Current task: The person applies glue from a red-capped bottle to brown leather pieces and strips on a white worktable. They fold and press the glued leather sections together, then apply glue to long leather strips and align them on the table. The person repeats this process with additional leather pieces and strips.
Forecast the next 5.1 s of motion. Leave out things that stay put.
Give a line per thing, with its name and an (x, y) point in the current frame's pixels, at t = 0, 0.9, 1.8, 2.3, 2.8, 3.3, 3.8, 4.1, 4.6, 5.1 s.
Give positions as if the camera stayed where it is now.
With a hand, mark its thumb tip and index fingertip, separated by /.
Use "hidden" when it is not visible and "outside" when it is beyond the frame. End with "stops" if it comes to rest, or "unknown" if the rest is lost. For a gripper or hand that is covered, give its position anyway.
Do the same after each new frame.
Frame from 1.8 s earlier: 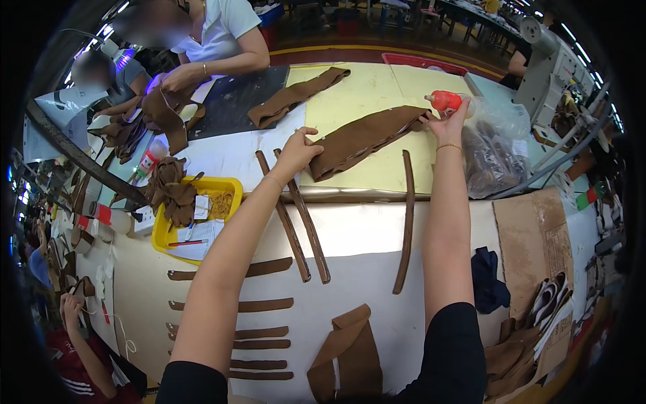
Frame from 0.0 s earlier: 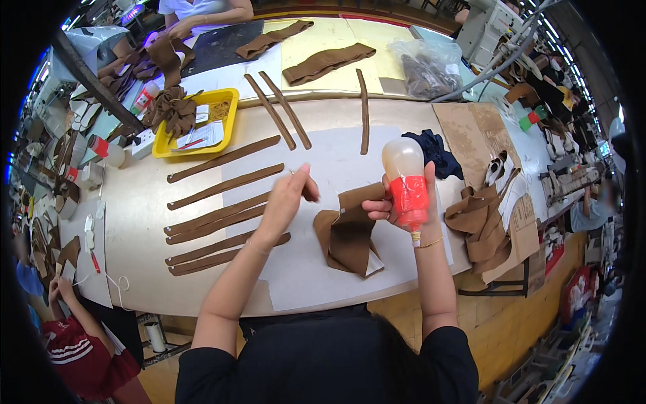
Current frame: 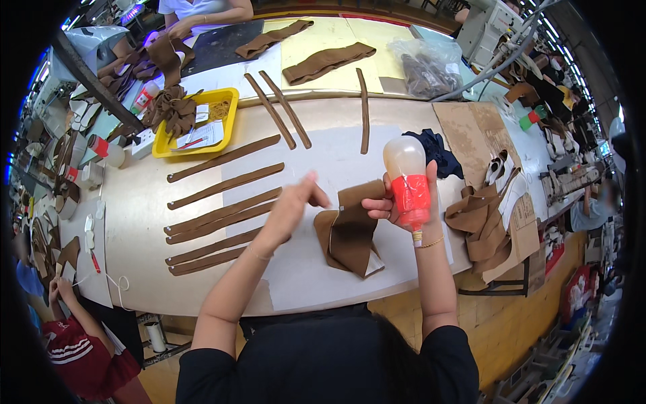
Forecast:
glue bottle with red cap: (409, 183) (436, 131) (430, 169) (416, 112) (418, 158) (441, 174) (430, 184) (468, 145) (429, 85) (452, 118)
wide brown leather piece: (350, 227) (339, 219) (333, 212) (333, 215) (327, 205) (340, 187) (335, 177) (339, 193) (343, 209) (339, 200)
left hand: (323, 180)/(326, 186) (356, 242)/(354, 202) (352, 232)/(347, 192) (353, 232)/(347, 195) (347, 220)/(340, 187) (344, 185)/(344, 161) (377, 223)/(375, 172) (366, 219)/(358, 156) (366, 251)/(364, 184) (365, 225)/(364, 183)
right hand: (437, 161)/(389, 181) (454, 148)/(432, 103) (456, 183)/(430, 130) (445, 115)/(402, 104) (424, 180)/(395, 133) (484, 154)/(413, 162) (467, 157)/(404, 170) (514, 138)/(444, 123) (488, 77)/(434, 24) (487, 119)/(441, 82)

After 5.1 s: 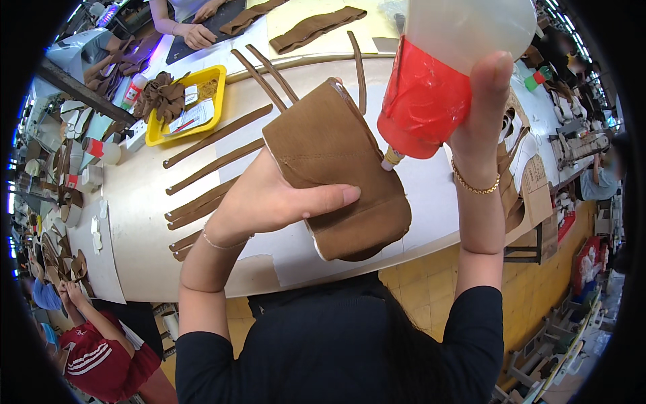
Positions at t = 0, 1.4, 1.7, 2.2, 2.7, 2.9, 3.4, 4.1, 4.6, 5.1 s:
glue bottle with red cap: (449, 66) (453, 128) (480, 128) (488, 138) (520, 93) (510, 59) (422, 38) (459, 25) (467, 34) (468, 32)
wide brown leather piece: (338, 168) (344, 116) (368, 134) (369, 138) (362, 158) (366, 171) (358, 176) (347, 163) (343, 167) (344, 170)
left hand: (359, 191)/(357, 145) (324, 74)/(340, 72) (333, 74)/(387, 96) (371, 93)/(398, 94) (387, 190)/(381, 140) (384, 210)/(383, 156) (366, 215)/(373, 167) (362, 207)/(362, 153) (357, 215)/(358, 160) (362, 229)/(355, 145)
right hand: (490, 62)/(433, 29) (498, 103)/(419, 120) (524, 102)/(448, 114) (537, 114)/(461, 129) (568, 113)/(500, 64) (568, 78)/(510, 26) (445, 17)/(405, 28) (515, 12)/outside (537, 46)/(469, 5) (531, 53)/(476, 8)

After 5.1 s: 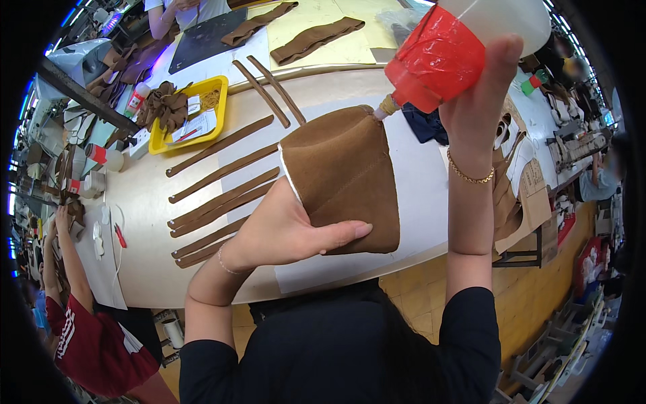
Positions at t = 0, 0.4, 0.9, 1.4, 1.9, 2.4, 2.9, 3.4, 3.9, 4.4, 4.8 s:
glue bottle with red cap: (459, 42) (465, 77) (474, 120) (487, 62) (423, 44) (428, 65) (459, 109) (461, 128) (360, 141) (448, 56) (408, 19)
wide brown leather piece: (342, 179) (339, 172) (336, 162) (346, 148) (346, 171) (341, 168) (337, 164) (340, 164) (266, 113) (338, 86) (346, 52)
left hand: (361, 235)/(353, 155) (370, 218)/(360, 157) (367, 207)/(356, 144) (369, 203)/(360, 149) (369, 231)/(363, 156) (366, 226)/(361, 159) (364, 226)/(351, 143) (358, 196)/(343, 137) (200, 79)/(241, 51) (270, 101)/(268, 109) (306, 71)/(301, 63)
right hand: (520, 59)/(467, 17) (529, 92)/(486, 31) (538, 153)/(479, 74) (546, 57)/(490, 13) (481, 2)/outside (488, 31)/(430, 4) (502, 120)/(466, 65) (478, 145)/(447, 98) (390, 119)/(338, 129) (475, 48)/(441, 43) (425, 6)/(408, 15)

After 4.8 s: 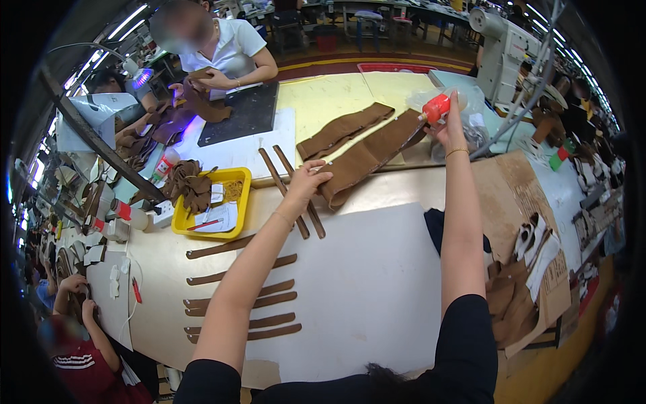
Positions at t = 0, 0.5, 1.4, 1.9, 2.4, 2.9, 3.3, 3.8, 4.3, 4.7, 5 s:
glue bottle with red cap: (439, 107) (429, 118) (561, 304) (535, 304) (545, 316) (546, 317) (545, 317) (548, 310) (548, 299) (546, 300) (541, 307)
long brown leather strip: (273, 264) (273, 264) (273, 264) (273, 264) (273, 264) (273, 264) (273, 264) (273, 264) (273, 264) (248, 267) (246, 268)
left hand: (331, 175)/(326, 163) (324, 176)/(320, 166) (226, 298)/(227, 289) (248, 313)/(251, 304) (245, 311)/(248, 303) (247, 310)/(251, 303) (248, 312)/(251, 304) (253, 316)/(255, 308) (184, 312)/(184, 305) (203, 276)/(194, 273) (200, 278)/(194, 276)
right hand: (456, 92)/(439, 101) (443, 102)/(427, 118) (576, 307)/(557, 289) (555, 307)/(534, 284) (564, 319)/(545, 301) (562, 319)/(545, 306) (561, 321)/(546, 303) (556, 320)/(543, 288) (557, 309)/(541, 277) (554, 307)/(540, 283) (553, 310)/(538, 288)

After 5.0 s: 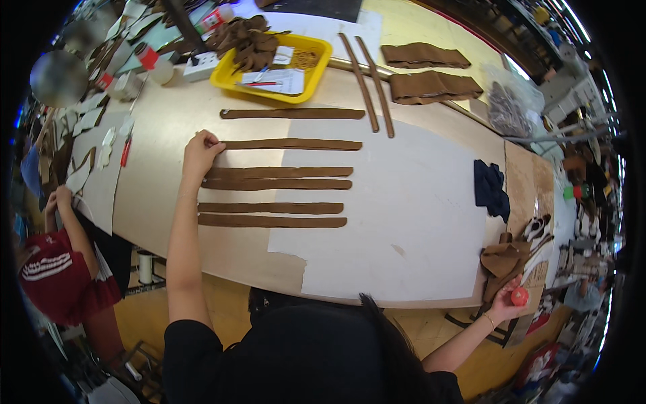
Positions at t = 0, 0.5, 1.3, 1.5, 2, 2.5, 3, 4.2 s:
glue bottle with red cap: (519, 296) (512, 242) (432, 258) (432, 263) (457, 265) (457, 262) (472, 234) (384, 112)
long brown leather strip: (291, 143) (321, 148) (380, 220) (378, 216) (379, 213) (377, 212) (376, 217) (376, 217)
long brown leather strip: hidden hidden (395, 235) (392, 227) (393, 224) (393, 216) stops
left hand: (222, 145)/(215, 142) (283, 139)/(288, 122) (386, 151)/(381, 151) (380, 147)/(376, 146) (373, 149)/(374, 140) (367, 135)/(367, 132) (370, 228)/(381, 218) (357, 180)/(359, 161)
right hand: (528, 304)/(521, 279) (534, 248)/(511, 219) (455, 247)/(421, 256) (456, 252)/(420, 256) (479, 253)/(440, 245) (480, 255)/(446, 254) (496, 238)/(466, 223) (366, 120)/(380, 109)

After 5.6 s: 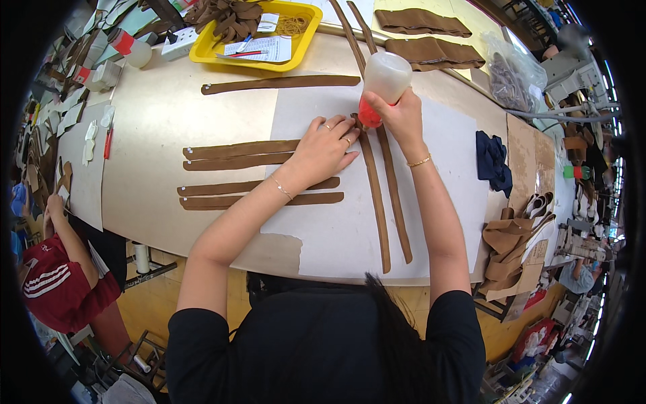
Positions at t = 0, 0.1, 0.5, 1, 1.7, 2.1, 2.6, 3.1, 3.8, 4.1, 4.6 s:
glue bottle with red cap: (383, 87) (386, 82) (384, 90) (389, 116) (398, 155) (403, 179) (407, 212) (421, 212) (418, 246) (418, 262) (502, 224)
left hand: (354, 153)/(356, 131) (354, 152)/(355, 132) (352, 149)/(355, 132) (351, 148)/(354, 132) (349, 145)/(353, 129) (349, 144)/(353, 127) (348, 142)/(352, 125) (362, 198)/(375, 188) (361, 249)/(376, 241) (361, 249)/(376, 240) (364, 208)/(379, 200)
right hand: (363, 93)/(381, 83) (364, 89)/(382, 81) (365, 96)/(382, 86) (371, 123)/(387, 109) (379, 165)/(392, 148) (384, 191)/(395, 171) (386, 227)/(398, 206) (406, 225)/(409, 206) (398, 260)/(409, 236) (399, 279)/(420, 245) (517, 248)/(503, 201)

